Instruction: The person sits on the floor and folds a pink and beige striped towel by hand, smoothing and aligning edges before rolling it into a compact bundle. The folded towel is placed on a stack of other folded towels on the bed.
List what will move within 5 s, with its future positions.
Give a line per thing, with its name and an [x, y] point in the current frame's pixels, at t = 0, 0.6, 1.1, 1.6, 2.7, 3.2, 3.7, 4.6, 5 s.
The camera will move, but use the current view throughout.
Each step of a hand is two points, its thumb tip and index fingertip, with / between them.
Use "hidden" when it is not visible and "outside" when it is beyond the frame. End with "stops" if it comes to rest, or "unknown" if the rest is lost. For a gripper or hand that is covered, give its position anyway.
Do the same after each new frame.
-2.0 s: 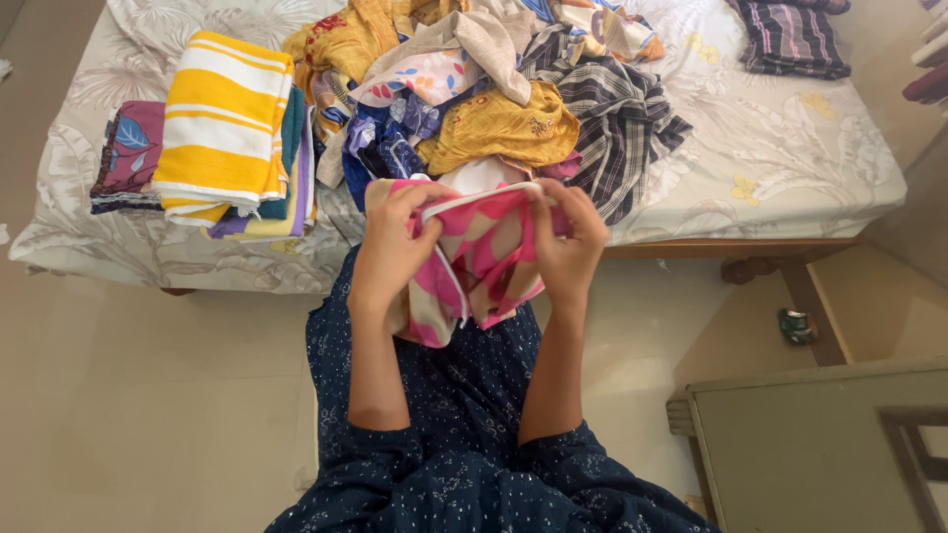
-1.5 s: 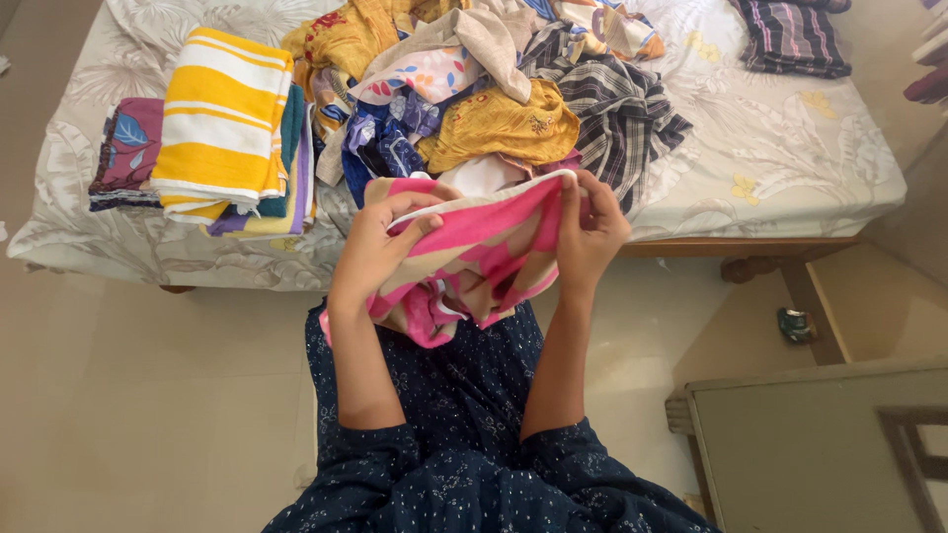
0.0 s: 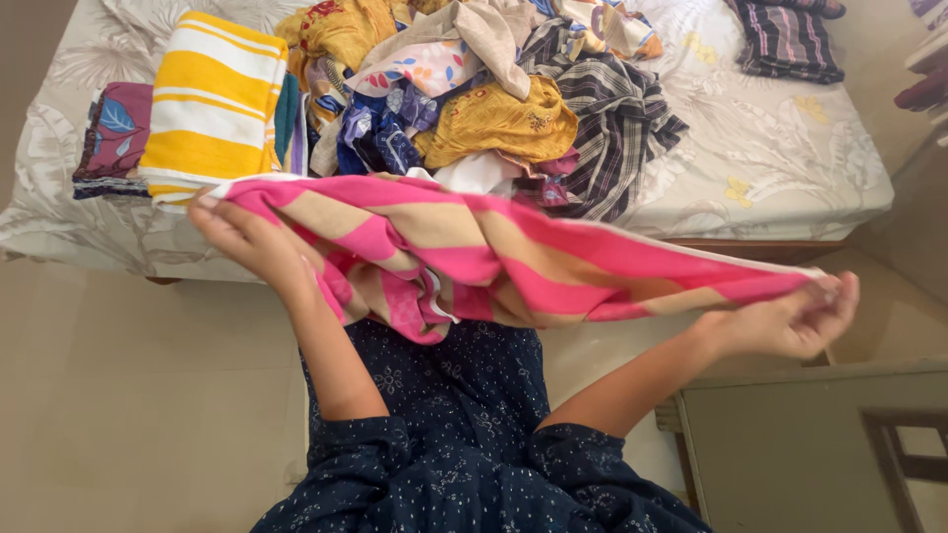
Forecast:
pink and beige striped towel: [459, 252] [455, 271] [446, 270] [464, 286] [442, 264] [462, 274] stops
left hand: [215, 200]/[217, 184] [401, 224]/[413, 240] [420, 242]/[381, 250] [491, 264]/[493, 209] [299, 177]/[298, 161] [468, 226]/[471, 194] [447, 206]/[440, 197] [344, 166]/[334, 160] [379, 174]/[375, 167]
right hand: [833, 286]/[847, 275] [496, 256]/[489, 217] [494, 241]/[498, 220] [480, 246]/[499, 230] [558, 220]/[559, 220] [490, 206]/[495, 199] [511, 236]/[512, 237] [620, 281]/[626, 279] [622, 243]/[622, 240]

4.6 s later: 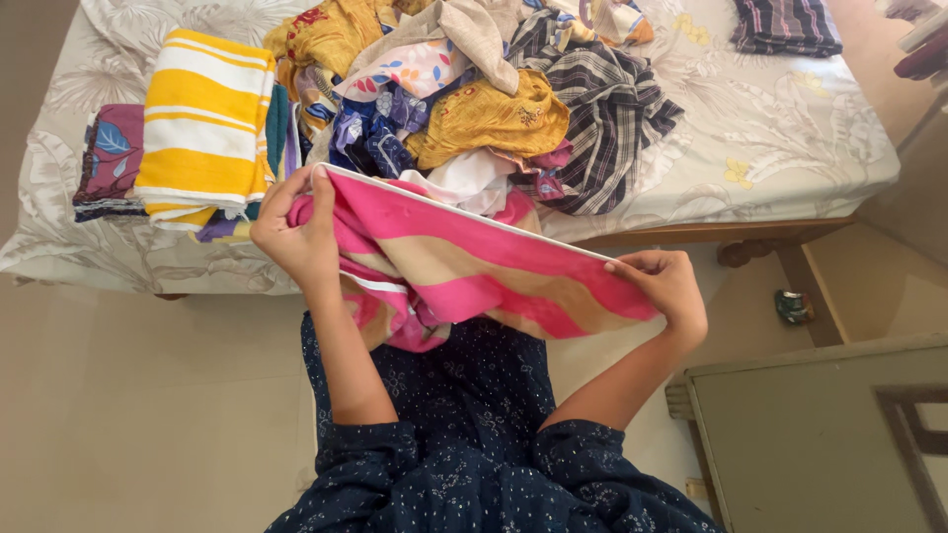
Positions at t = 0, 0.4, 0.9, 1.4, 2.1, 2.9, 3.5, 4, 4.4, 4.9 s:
pink and beige striped towel: [452, 266] [456, 265] [460, 271] [451, 270] [446, 259] [446, 251] [427, 233] [441, 247] [439, 270] [434, 262]
left hand: [320, 170]/[309, 164] [359, 175]/[355, 168] [410, 241]/[385, 218] [432, 217]/[423, 210] [408, 204]/[427, 191] [348, 213]/[348, 207] [311, 208]/[313, 216] [352, 196]/[365, 185] [421, 231]/[444, 214] [367, 240]/[394, 211]
right hand: [610, 266]/[616, 264] [612, 228]/[611, 225] [627, 207]/[632, 203] [503, 256]/[509, 215] [504, 185]/[511, 166] [568, 172]/[564, 167] [529, 96]/[529, 82] [519, 182]/[537, 146] [464, 238]/[455, 201] [489, 195]/[491, 186]

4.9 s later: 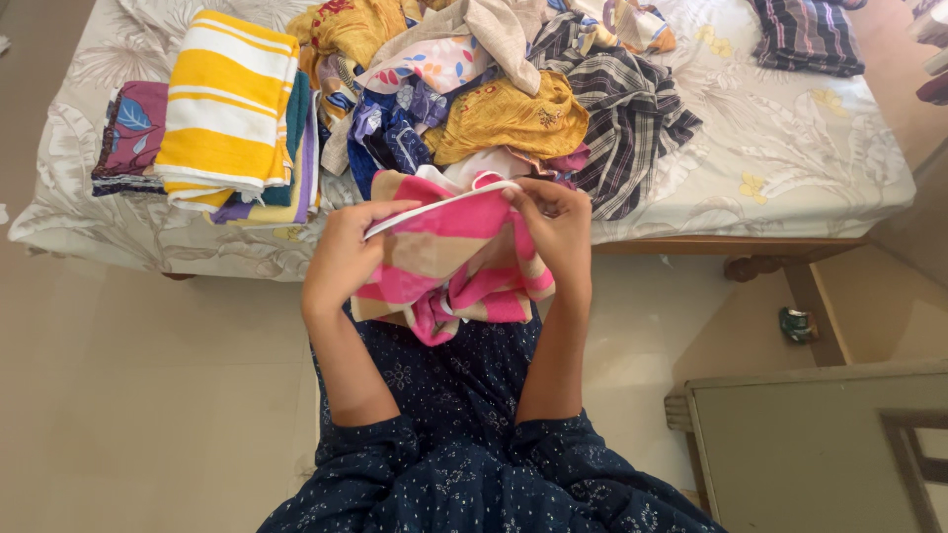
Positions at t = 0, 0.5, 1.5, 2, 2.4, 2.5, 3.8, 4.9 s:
pink and beige striped towel: [449, 256] [442, 256] [464, 245] [460, 254] [465, 260] [464, 260] [467, 277] [467, 270]
left hand: [384, 231]/[413, 203] [382, 186]/[388, 187] [374, 169]/[335, 135] [445, 198]/[433, 150] [469, 196]/[478, 172] [474, 195]/[485, 173] [507, 237]/[518, 204] [449, 215]/[460, 226]
right hand: [508, 193]/[510, 184] [515, 241]/[527, 199] [599, 205]/[607, 199] [520, 225]/[502, 195] [529, 261]/[504, 239] [528, 267]/[503, 243] [510, 231]/[520, 214] [506, 269]/[508, 260]

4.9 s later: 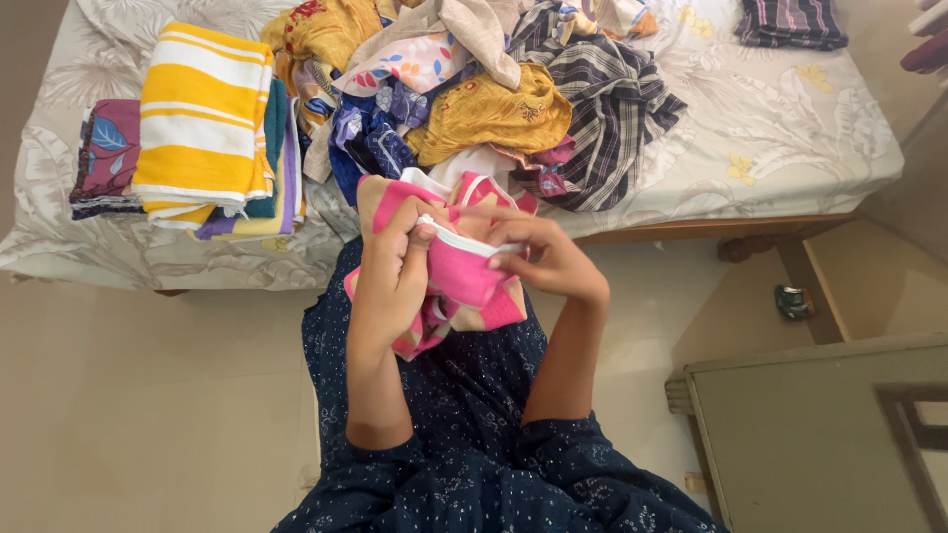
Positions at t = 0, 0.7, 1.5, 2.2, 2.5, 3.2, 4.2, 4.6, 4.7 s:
pink and beige striped towel: [452, 271] [446, 266] [434, 247] [416, 265] stops
left hand: [429, 216]/[442, 227] [399, 205]/[422, 209] [240, 229]/[263, 217] [262, 191]/[282, 189] [263, 190]/[282, 184] [273, 198]/[291, 191] [270, 194]/[287, 198] [279, 187]/[284, 182] [281, 187]/[286, 182]
right hand: [493, 267]/[493, 258] [483, 254]/[477, 241] [547, 202]/[555, 187] [491, 288]/[473, 268] [500, 310]/[493, 291] [471, 287]/[464, 279] [517, 218]/[501, 207] [535, 211]/[512, 199] [535, 210]/[513, 198]

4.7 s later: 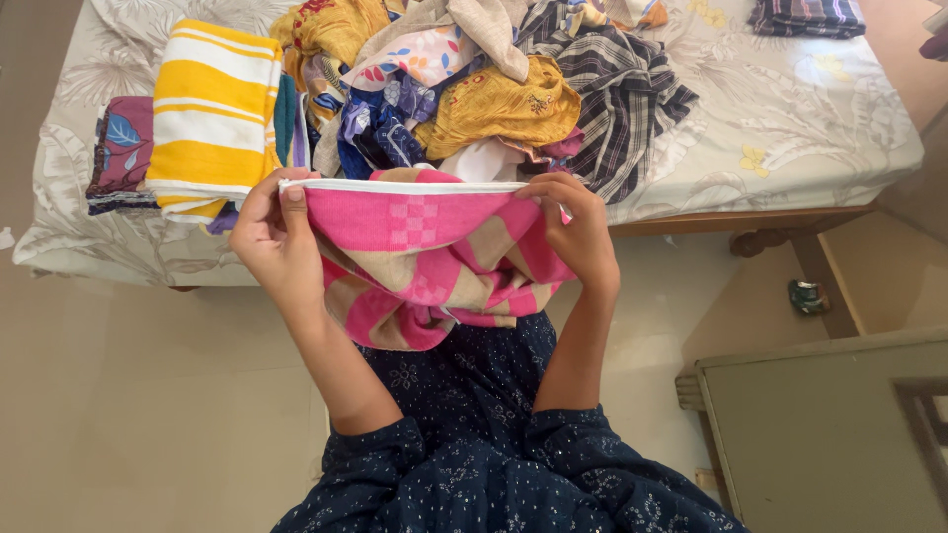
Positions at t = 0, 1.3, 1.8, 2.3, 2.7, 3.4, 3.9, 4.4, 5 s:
pink and beige striped towel: [427, 259] [447, 258] [440, 255] [434, 251] [432, 251] [409, 256] [413, 256] stops
left hand: [294, 182]/[299, 177] [369, 194]/[359, 179] [352, 185]/[334, 178] [340, 179]/[322, 173] [279, 186]/[260, 185] [219, 194]/[210, 199] [205, 197]/[201, 202] [197, 206]/[195, 206] [227, 212]/[214, 203]
right hand: [546, 205]/[523, 192] [501, 221]/[500, 217] [511, 244]/[520, 232] [555, 261]/[564, 235] [626, 206]/[628, 199] [588, 240]/[596, 227] [615, 239]/[618, 228] [644, 210]/[645, 206] [672, 192]/[674, 184]

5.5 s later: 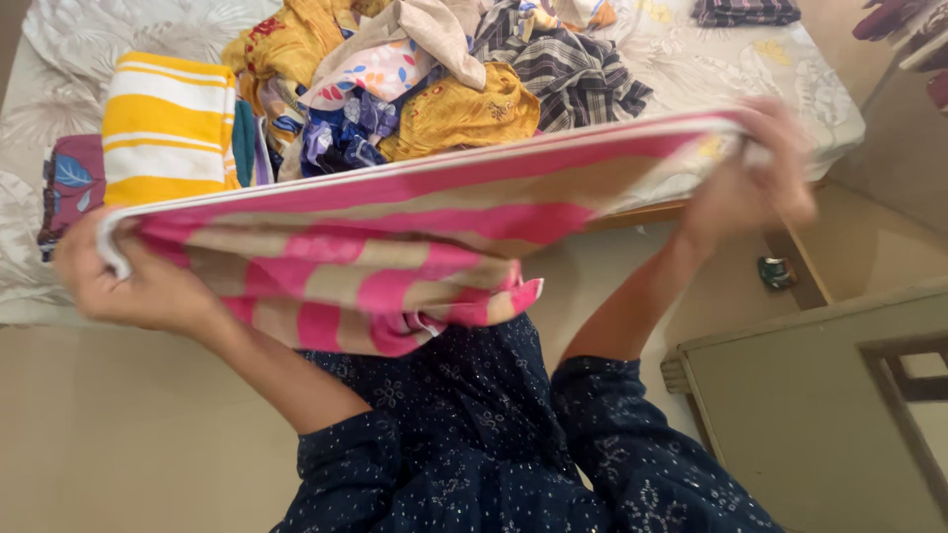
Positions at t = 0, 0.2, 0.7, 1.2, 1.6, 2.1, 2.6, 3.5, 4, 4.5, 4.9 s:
pink and beige striped towel: [400, 237] [479, 305] [416, 221] [413, 184] [401, 200] [429, 274] [425, 281] [426, 283] [425, 286] [426, 289] [427, 305]
left hand: [118, 221]/[109, 224] [10, 273]/[48, 293] [41, 166]/[37, 158] [26, 98]/[12, 81] [95, 103]/[79, 94] [259, 205]/[244, 203] [259, 228]/[242, 215] [229, 223]/[226, 215] [262, 194]/[237, 190] [378, 172]/[363, 164] [413, 185]/[408, 168]
right hand: [718, 126]/[722, 112] [786, 131]/[791, 133] [810, 49]/[831, 53] outside outside [610, 152]/[609, 141] [601, 165]/[603, 154] [633, 153]/[642, 147] [577, 157]/[582, 149] [495, 176]/[491, 163] [449, 194]/[435, 167]

